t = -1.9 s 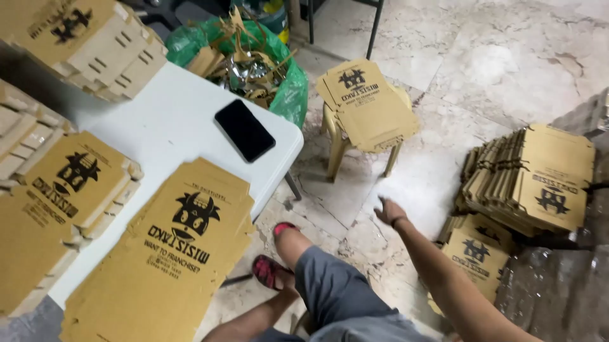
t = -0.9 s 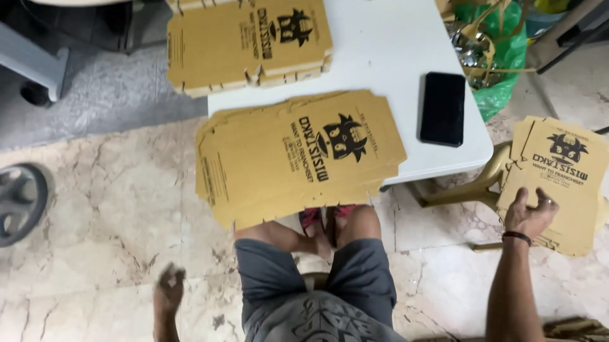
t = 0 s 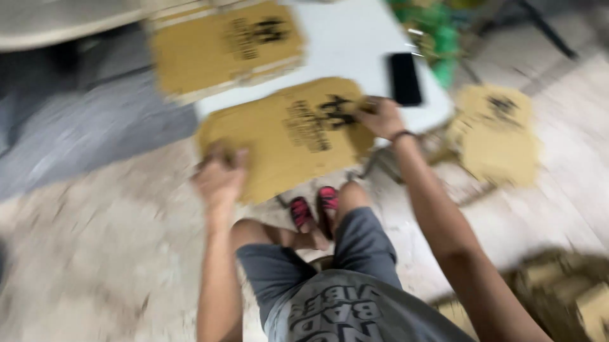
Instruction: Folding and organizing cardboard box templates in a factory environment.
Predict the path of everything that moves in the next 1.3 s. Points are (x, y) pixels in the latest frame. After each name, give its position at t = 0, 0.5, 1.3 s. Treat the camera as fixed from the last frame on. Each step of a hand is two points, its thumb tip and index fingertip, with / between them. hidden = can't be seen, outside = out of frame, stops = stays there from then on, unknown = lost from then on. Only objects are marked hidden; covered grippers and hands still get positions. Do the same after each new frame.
stack of printed cardboard box templates: (287, 138) (293, 126) (242, 209)
left hand: (245, 151)/(223, 157) (245, 134)/(239, 139) (171, 263)/(159, 242)
right hand: (356, 114)/(360, 109) (445, 106)/(463, 90) (407, 193)/(394, 164)

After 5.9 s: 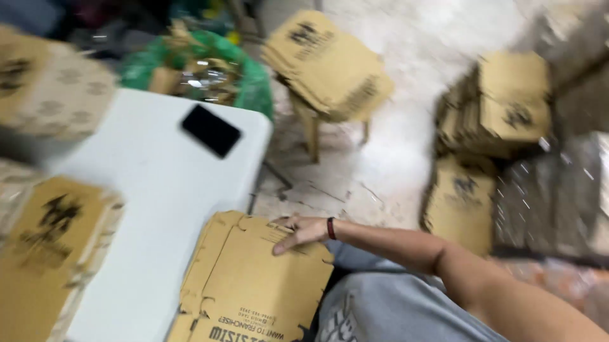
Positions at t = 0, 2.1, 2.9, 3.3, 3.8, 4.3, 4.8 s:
stack of printed cardboard box templates: (255, 299) (285, 291) (277, 297) (279, 295) (277, 300) outside (280, 305)
right hand: (272, 251)/(270, 242) (302, 243)/(308, 237) (321, 239)/(315, 223) (326, 243)/(292, 219) outside (215, 332)/(238, 289) (315, 265)/(318, 257)

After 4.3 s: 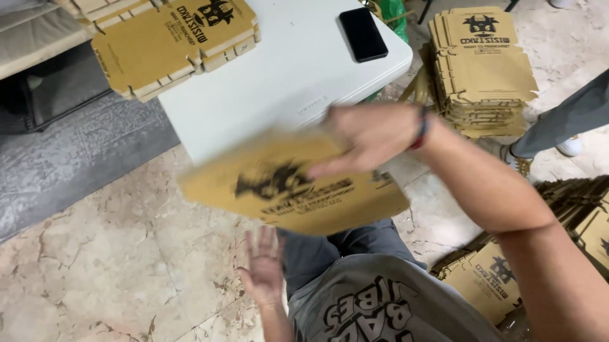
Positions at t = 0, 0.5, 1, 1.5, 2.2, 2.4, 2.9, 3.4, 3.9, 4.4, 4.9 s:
stack of printed cardboard box templates: (295, 182) (319, 225) (319, 228) (325, 223) (326, 248) (324, 231) (319, 235) (321, 244) (336, 239) (340, 228) (339, 231)
left hand: (240, 272)/(248, 229) (266, 238)/(250, 236) (267, 237)/(258, 233) (282, 231)/(275, 240) (256, 244)/(266, 239) (252, 251)/(262, 251) (269, 242)/(240, 230) (304, 194)/(307, 216) (297, 195)/(309, 212) (297, 193)/(303, 218) (288, 197)/(302, 223)
right hand: (323, 173)/(347, 165) (369, 219)/(373, 217) (349, 171)/(354, 155) (352, 183)/(360, 172) (338, 175)/(344, 189) (333, 177)/(349, 180) (315, 203)/(339, 193) (311, 221)/(330, 210) (353, 201)/(349, 185) (401, 228)/(392, 222) (392, 217)/(373, 198)

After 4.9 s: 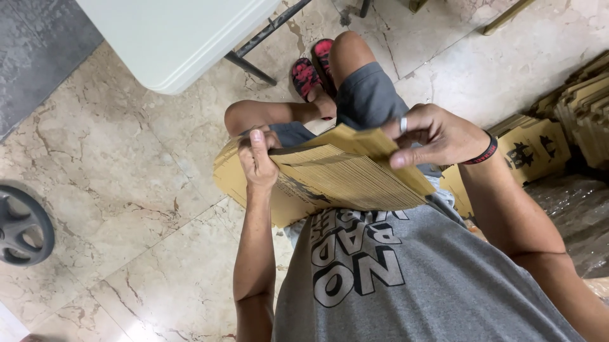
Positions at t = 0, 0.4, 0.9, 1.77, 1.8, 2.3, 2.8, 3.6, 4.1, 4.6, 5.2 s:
stack of printed cardboard box templates: (319, 177) (316, 175) (318, 173) (317, 173) (317, 173) (314, 174) (314, 173) (311, 172) (310, 172) stops
left hand: (251, 131)/(276, 159) (253, 131)/(277, 159) (252, 130)/(274, 160) (255, 132)/(274, 162) (255, 132)/(274, 162) (257, 132)/(276, 162) (258, 133)/(276, 162) (258, 131)/(277, 161) (263, 131)/(277, 157) stops
right hand: (390, 162)/(366, 134) (384, 186)/(365, 148) (385, 164)/(369, 140) (381, 179)/(363, 145) (382, 179)/(363, 144) (377, 156)/(349, 137) (373, 175)/(353, 145) (361, 181)/(348, 134) (356, 149)/(343, 129) (354, 180)/(341, 132) (350, 147)/(330, 132)

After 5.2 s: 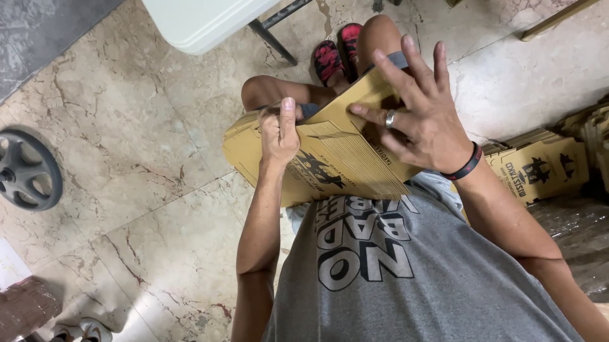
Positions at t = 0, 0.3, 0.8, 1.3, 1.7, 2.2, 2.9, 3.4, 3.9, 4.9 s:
stack of printed cardboard box templates: (325, 148) (323, 148) (324, 148) (313, 149) (313, 150) (312, 149) (312, 152) (325, 144) (350, 138) (372, 132)
left hand: (289, 102)/(300, 129) (288, 101)/(298, 129) (287, 101)/(297, 129) (285, 100)/(295, 129) (287, 102)/(286, 136) (287, 102)/(297, 130) (288, 102)/(292, 134) (331, 61)/(325, 102) (392, 79)/(386, 62) (198, 142)/(206, 112)
right hand: (375, 126)/(356, 109) (363, 169)/(357, 111) (366, 148)/(359, 111) (349, 164)/(347, 111) (356, 161)/(351, 114) (353, 132)/(339, 122) (352, 161)/(346, 124) (377, 113)/(375, 110) (398, 119)/(406, 104) (411, 107)/(376, 106)

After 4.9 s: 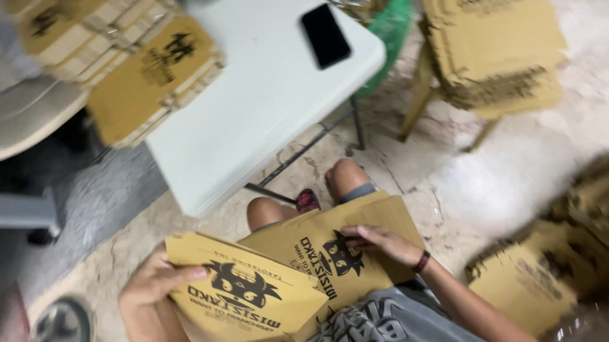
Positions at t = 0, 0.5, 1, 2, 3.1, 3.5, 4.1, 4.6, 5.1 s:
stack of printed cardboard box templates: (333, 252) (316, 269) (309, 269) (319, 295) (333, 253) (248, 200) (129, 90) (126, 93) (143, 87)
thin bunch of printed cardboard box templates: (245, 290) (101, 275) (326, 140) (459, 46) stops
left hand: (201, 276)/(208, 252) (23, 280)/(5, 256) (254, 139)/(251, 129) (232, 300)/(242, 292) (255, 292)/(249, 277) (161, 259)/(138, 253) (78, 134)/(79, 128) (135, 167)/(80, 156) (143, 150)/(121, 148)
right hand: (362, 228)/(343, 228) (345, 251)/(332, 231) (415, 207)/(410, 202) (473, 178)/(455, 191) (402, 225)/(400, 208) (328, 142)/(329, 125) (165, 29)/(175, 21) (214, 81)/(219, 57) (223, 74)/(231, 57)

